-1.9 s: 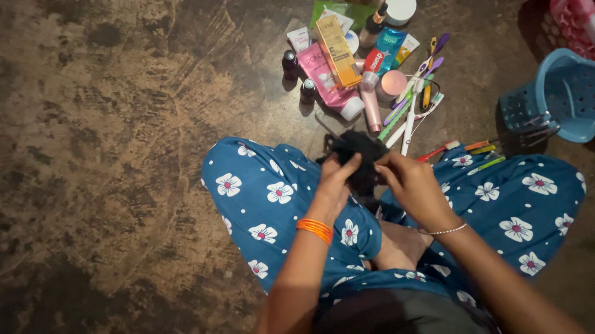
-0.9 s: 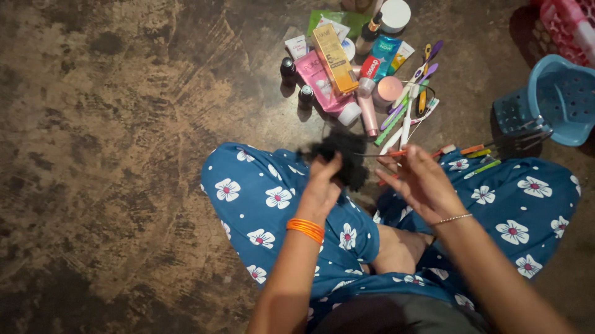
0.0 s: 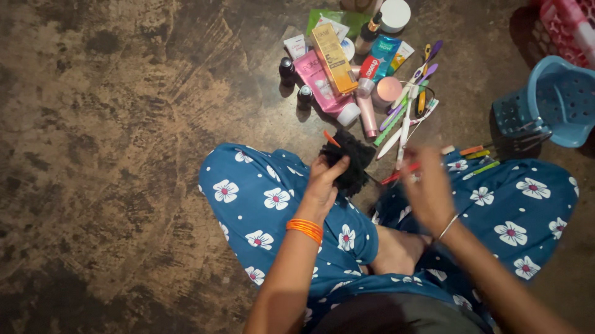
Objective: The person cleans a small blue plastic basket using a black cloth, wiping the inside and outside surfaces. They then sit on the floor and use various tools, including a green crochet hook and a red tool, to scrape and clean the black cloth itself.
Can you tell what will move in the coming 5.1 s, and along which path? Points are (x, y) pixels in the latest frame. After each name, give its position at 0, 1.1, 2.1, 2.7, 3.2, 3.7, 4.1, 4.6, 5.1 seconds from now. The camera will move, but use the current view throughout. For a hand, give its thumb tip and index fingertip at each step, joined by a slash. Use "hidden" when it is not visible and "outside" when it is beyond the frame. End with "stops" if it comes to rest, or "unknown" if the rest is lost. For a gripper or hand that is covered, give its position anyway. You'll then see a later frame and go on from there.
black cloth: (350, 161) (339, 154) (344, 157) (353, 159) (330, 152) (334, 158) (354, 164) (375, 171) (373, 172)
orange-handled tongue cleaner: (351, 161) (356, 165) (352, 155) (350, 155) (340, 162) (341, 152) (357, 163) (380, 161) (427, 130)
left hand: (347, 158)/(346, 147) (332, 146)/(337, 139) (335, 143)/(339, 136) (335, 148)/(350, 146) (316, 137)/(327, 132) (326, 144)/(334, 143) (359, 159)/(356, 151) (381, 179)/(376, 163) (374, 182)/(374, 163)
right hand: (402, 166)/(408, 152) (374, 184)/(369, 185) (365, 181)/(365, 184) (365, 174)/(361, 178) (373, 186)/(374, 190) (378, 180)/(380, 185) (368, 177)/(368, 184) (385, 146)/(382, 143) (484, 98)/(472, 96)

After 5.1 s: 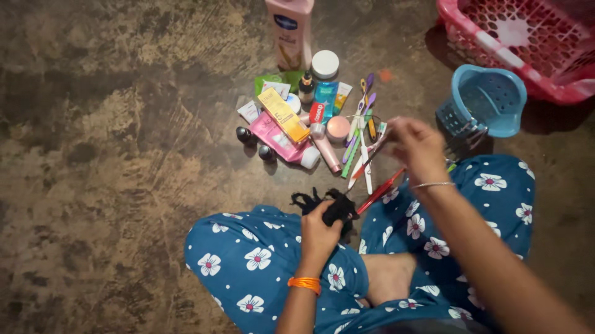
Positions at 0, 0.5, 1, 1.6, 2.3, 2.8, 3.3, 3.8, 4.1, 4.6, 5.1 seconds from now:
black cloth: (335, 209) (320, 204) (319, 204) (314, 205) (310, 207) (318, 207) (325, 210) (320, 212) (326, 215) (307, 205) (301, 205)
orange-handled tongue cleaner: (368, 160) (449, 149) (454, 146) (446, 153) stops
plain metal tongue cleaner: (370, 127) (370, 127) (370, 127) (370, 127) (376, 133) (381, 152) (340, 217) (333, 210) (333, 203) (331, 227) (330, 221)
left hand: (338, 217)/(333, 200) (329, 200)/(315, 194) (324, 197)/(312, 194) (311, 194)/(308, 192) (301, 195)/(303, 193) (314, 196)/(313, 193) (326, 204)/(324, 195) (313, 198)/(311, 184) (327, 206)/(323, 186) (302, 193)/(301, 183) (292, 189)/(289, 182)
right hand: (398, 125)/(390, 125) (481, 127)/(469, 128) (484, 135)/(480, 132) (405, 169)/(406, 155) (376, 160)/(383, 159) (376, 176)/(377, 171) (347, 229)/(344, 217) (368, 224)/(353, 214) (352, 227)/(350, 213) (363, 247)/(361, 240) (359, 242)/(345, 230)

